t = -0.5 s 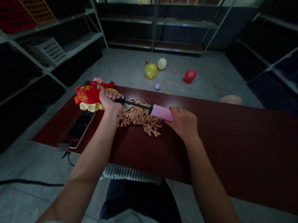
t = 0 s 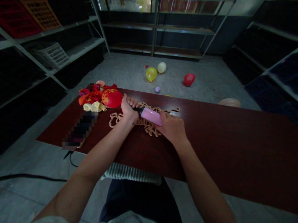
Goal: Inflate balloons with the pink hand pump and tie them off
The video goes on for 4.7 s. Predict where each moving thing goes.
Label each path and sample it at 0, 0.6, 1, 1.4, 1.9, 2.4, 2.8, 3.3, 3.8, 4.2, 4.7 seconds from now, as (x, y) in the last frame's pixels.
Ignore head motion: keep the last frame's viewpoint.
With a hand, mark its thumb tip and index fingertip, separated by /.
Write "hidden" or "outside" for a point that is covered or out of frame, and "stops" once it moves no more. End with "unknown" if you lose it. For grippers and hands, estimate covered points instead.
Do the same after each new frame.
pink hand pump: (149, 115) (149, 111) (154, 110) (151, 113) (147, 113) (151, 112) (158, 111) (154, 113) (148, 113) (154, 111) (157, 112)
red balloon with gold print: (112, 98) (97, 95) (84, 95) (99, 97) (106, 95) (92, 96) (93, 97) (101, 98) (106, 97) (92, 97) (84, 97)
left hand: (126, 93)/(128, 103) (112, 89)/(114, 98) (101, 86)/(103, 96) (115, 89)/(116, 100) (122, 90)/(124, 101) (105, 87)/(112, 97) (103, 88)/(109, 98) (114, 90)/(118, 100) (119, 89)/(125, 101) (106, 89)/(111, 98) (100, 87)/(106, 95)
right hand: (156, 122)/(160, 114) (160, 118)/(163, 111) (167, 117)/(170, 111) (162, 122)/(166, 115) (154, 121)/(158, 112) (160, 120)/(163, 112) (169, 119)/(171, 111) (165, 121)/(168, 115) (154, 121)/(158, 111) (163, 118)/(167, 111) (167, 119)/(171, 113)

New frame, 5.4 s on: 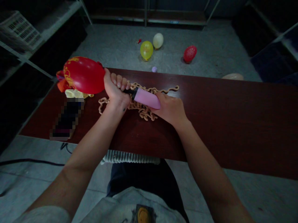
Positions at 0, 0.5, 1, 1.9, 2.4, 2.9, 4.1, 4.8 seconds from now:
pink hand pump: (143, 97) (142, 93) (149, 91) (142, 95) (143, 95) (151, 93) (141, 95) (150, 92)
red balloon with gold print: (84, 75) (75, 79) (44, 73) (82, 73) (73, 76) (58, 78) (73, 77) (30, 74)
left hand: (105, 68)/(114, 84) (96, 69)/(101, 80) (67, 60)/(80, 74) (102, 63)/(113, 82) (92, 66)/(100, 81) (82, 67)/(89, 79) (100, 71)/(103, 81) (65, 57)/(76, 75)
right hand: (151, 106)/(155, 95) (153, 100)/(157, 91) (160, 100)/(166, 91) (150, 104)/(155, 93) (154, 102)/(158, 92) (163, 100)/(167, 92) (149, 103)/(154, 91) (160, 100)/(168, 90)

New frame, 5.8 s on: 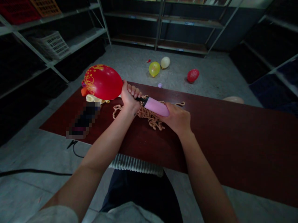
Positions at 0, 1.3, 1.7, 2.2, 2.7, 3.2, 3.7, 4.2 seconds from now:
pink hand pump: (152, 105) (157, 106) (154, 105) (156, 105) (165, 104) (155, 106) (154, 104) (163, 104)
red balloon with gold print: (104, 82) (95, 80) (104, 82) (90, 87) (78, 82) (97, 77) (95, 82) (77, 80)
left hand: (124, 78)/(129, 92) (119, 76)/(125, 90) (125, 79)/(131, 92) (109, 77)/(116, 88) (106, 75)/(111, 84) (124, 79)/(132, 92) (116, 78)/(125, 88) (106, 75)/(108, 85)
right hand: (157, 113)/(164, 104) (164, 115)/(170, 107) (159, 114)/(165, 106) (165, 111)/(171, 105) (171, 112)/(179, 105) (160, 115)/(166, 107) (162, 111)/(167, 105) (171, 111)/(178, 103)

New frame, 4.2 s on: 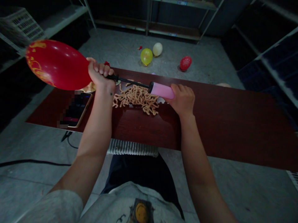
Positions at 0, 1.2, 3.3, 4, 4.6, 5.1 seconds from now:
pink hand pump: (156, 89) (143, 88) (151, 88) (149, 91) (145, 90) (153, 90)
red balloon with gold print: (58, 64) (75, 65) (61, 68) (73, 60) (75, 63) (68, 69)
left hand: (92, 60)/(96, 70) (108, 65)/(111, 74) (96, 65)/(99, 72) (103, 57)/(112, 74) (107, 60)/(117, 77) (101, 66)/(106, 75)
right hand: (163, 96)/(170, 88) (154, 96)/(158, 85) (163, 93)/(168, 87) (154, 100)/(162, 92) (154, 97)/(159, 91) (163, 96)/(168, 90)

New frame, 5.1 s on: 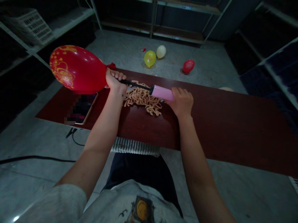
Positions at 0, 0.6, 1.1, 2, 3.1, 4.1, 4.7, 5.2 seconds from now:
pink hand pump: (156, 92) (154, 93) (150, 93) (162, 91) (157, 90) (163, 89) (156, 90) (164, 90)
red balloon with gold print: (78, 69) (74, 60) (96, 64) (63, 65) (99, 55) (70, 46) (103, 46) (72, 58)
left hand: (108, 67)/(113, 76) (106, 59)/(112, 73) (125, 68)/(128, 80) (100, 57)/(109, 74) (133, 64)/(135, 74) (112, 41)/(121, 65) (133, 57)/(135, 73) (111, 60)/(115, 68)
right hand: (166, 97)/(172, 92) (161, 102)/(167, 96) (156, 101)/(162, 94) (169, 98)/(175, 93) (162, 98)/(169, 96) (170, 98)/(176, 95) (161, 98)/(168, 94) (173, 96)/(179, 91)

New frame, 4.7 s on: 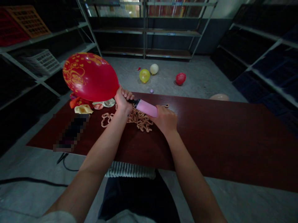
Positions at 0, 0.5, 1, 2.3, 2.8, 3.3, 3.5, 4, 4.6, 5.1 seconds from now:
pink hand pump: (144, 107) (152, 106) (153, 107) (158, 105) (148, 108) (146, 108) (147, 109) (155, 108) (147, 109) (144, 106)
red balloon with gold print: (91, 77) (65, 89) (64, 86) (69, 90) (71, 76) (85, 82) (82, 86) (65, 90) (77, 83) (79, 84)
left hand: (120, 82)/(122, 95) (102, 85)/(105, 92) (99, 78)/(108, 91) (102, 85)/(107, 92) (108, 78)/(119, 94) (119, 83)/(124, 96) (114, 82)/(121, 95) (102, 82)/(106, 93) (115, 81)/(122, 96) (113, 85)/(120, 95)
right hand: (150, 114)/(157, 110) (162, 111)/(167, 106) (161, 112)/(168, 107) (168, 110)/(173, 104) (155, 115)/(161, 111) (151, 115)/(158, 112) (153, 114)/(159, 111) (164, 113)/(168, 107) (152, 117)/(158, 111) (151, 112)/(157, 108)

